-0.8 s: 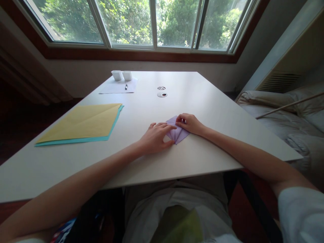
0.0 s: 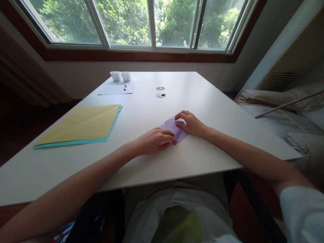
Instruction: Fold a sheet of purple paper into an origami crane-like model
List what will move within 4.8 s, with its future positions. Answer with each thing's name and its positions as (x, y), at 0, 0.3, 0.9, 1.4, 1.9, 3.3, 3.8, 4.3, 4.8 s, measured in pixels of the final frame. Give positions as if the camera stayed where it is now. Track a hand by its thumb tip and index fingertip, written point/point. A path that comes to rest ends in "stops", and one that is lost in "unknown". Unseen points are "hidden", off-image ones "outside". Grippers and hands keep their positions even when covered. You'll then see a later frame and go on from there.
folded purple paper: (175, 130) (171, 127) (170, 126) (170, 126) (170, 126) (171, 126) (175, 127) (180, 129) (180, 130)
right hand: (177, 123)/(176, 121) (181, 138)/(179, 138) (179, 141)/(175, 141) (181, 141)/(175, 142) (180, 139)/(174, 141) (177, 139)/(174, 138) (181, 134)/(179, 136) (186, 132)/(184, 132) (182, 126)/(182, 124)

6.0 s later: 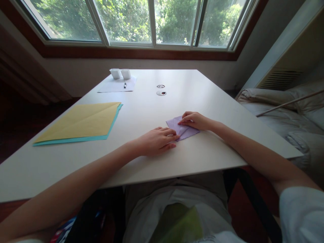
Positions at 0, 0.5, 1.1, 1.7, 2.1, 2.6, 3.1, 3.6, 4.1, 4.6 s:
folded purple paper: (181, 128) (181, 128) (181, 128) (181, 128) (181, 128) (180, 127) (182, 126) (177, 128) (173, 127) (170, 122)
left hand: (175, 146)/(181, 139) (175, 149)/(179, 143) (174, 151)/(175, 145) (176, 152)/(178, 147) (178, 155)/(179, 147) (181, 160)/(181, 147) (180, 160)/(181, 147) (169, 137)/(171, 131) (164, 123)/(159, 115) (163, 118)/(158, 112)
right hand: (182, 124)/(178, 125) (183, 124)/(179, 125) (183, 123)/(179, 125) (183, 124)/(179, 124) (183, 123)/(179, 124) (179, 133)/(179, 125) (188, 123)/(184, 115) (187, 125)/(181, 121) (184, 122)/(180, 121) (183, 120)/(179, 106)

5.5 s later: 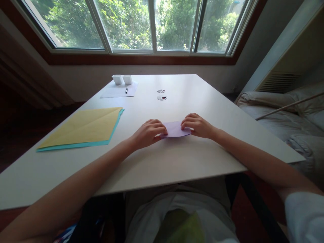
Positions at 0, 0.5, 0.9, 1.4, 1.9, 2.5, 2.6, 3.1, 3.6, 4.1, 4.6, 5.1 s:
folded purple paper: (175, 129) (176, 134) (175, 134) (174, 133) (174, 133) (171, 133) (172, 134) (171, 134) (173, 132) (176, 131) stops
left hand: (165, 136)/(167, 137) (168, 143)/(173, 144) (170, 143)/(175, 137) (170, 144)/(175, 136) (169, 145)/(174, 137) (170, 146)/(170, 130) (170, 146)/(170, 130) (170, 146)/(171, 130) (168, 141)/(169, 138) (168, 139)/(169, 141) (167, 138)/(168, 140) (168, 137)/(166, 141)
right hand: (187, 128)/(183, 131) (191, 134)/(182, 135) (189, 136)/(183, 138) (183, 131)/(182, 131) (180, 130)/(180, 129) (180, 141)/(175, 139) (178, 142)/(176, 140) (175, 140)/(174, 139) (175, 137)/(177, 136) (176, 136)/(179, 136) (181, 134)/(181, 135) (182, 134)/(183, 136)

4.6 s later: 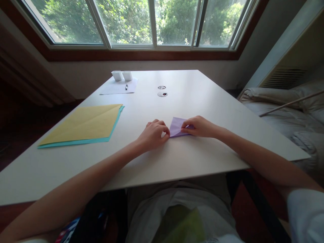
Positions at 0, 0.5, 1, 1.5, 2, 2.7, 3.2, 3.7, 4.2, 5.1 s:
folded purple paper: (178, 128) (179, 128) (181, 126) (180, 126) (180, 126) (180, 126) (180, 127) (179, 126) (180, 127) (178, 135)
left hand: (167, 135)/(169, 137) (168, 134)/(167, 137) (177, 144)/(180, 137) (183, 154)/(180, 139) (183, 154)/(180, 139) (183, 155)/(180, 136) (185, 155)/(180, 138) (185, 155)/(181, 138) (184, 156)/(181, 138) (170, 135)/(169, 132)
right hand: (183, 131)/(182, 132) (183, 131)/(184, 133) (186, 130)/(187, 130) (186, 129)/(187, 129) (186, 130)/(188, 130) (186, 130)/(188, 130) (187, 130)/(188, 129) (182, 132)/(185, 129) (191, 136)/(188, 126) (182, 130)/(184, 124)

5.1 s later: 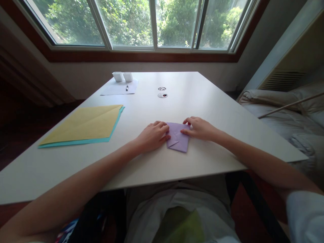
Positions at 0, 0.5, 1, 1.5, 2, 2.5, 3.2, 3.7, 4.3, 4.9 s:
left hand: (170, 136)/(169, 132) (169, 135)/(169, 133) (169, 135)/(171, 130) (170, 134)/(173, 131) (169, 134)/(172, 131) (169, 135)/(172, 131) (169, 135)/(172, 129) (169, 135)/(175, 129) stops
right hand: (181, 130)/(184, 125) (183, 133)/(182, 128) (182, 141)/(175, 137) (184, 141)/(177, 138) (184, 139)/(179, 140) (184, 140)/(178, 140) (184, 140)/(179, 141) (184, 141)/(180, 143) (184, 140)/(181, 142) (181, 129)/(179, 131)

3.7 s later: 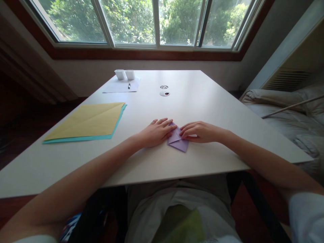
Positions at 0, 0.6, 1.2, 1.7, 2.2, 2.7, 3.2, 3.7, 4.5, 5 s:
folded purple paper: (177, 138) (178, 139) (178, 139) (179, 139) (178, 139) (178, 139) (178, 139) (176, 123) (176, 133) (178, 135)
right hand: (187, 139)/(183, 141) (186, 138)/(183, 140) (184, 128)/(181, 130) (181, 132)/(185, 127) (186, 137)/(191, 132) (194, 144)/(193, 135) (191, 139)/(192, 135) (184, 130)/(179, 125) (181, 126)/(179, 123) (181, 128)/(181, 122)

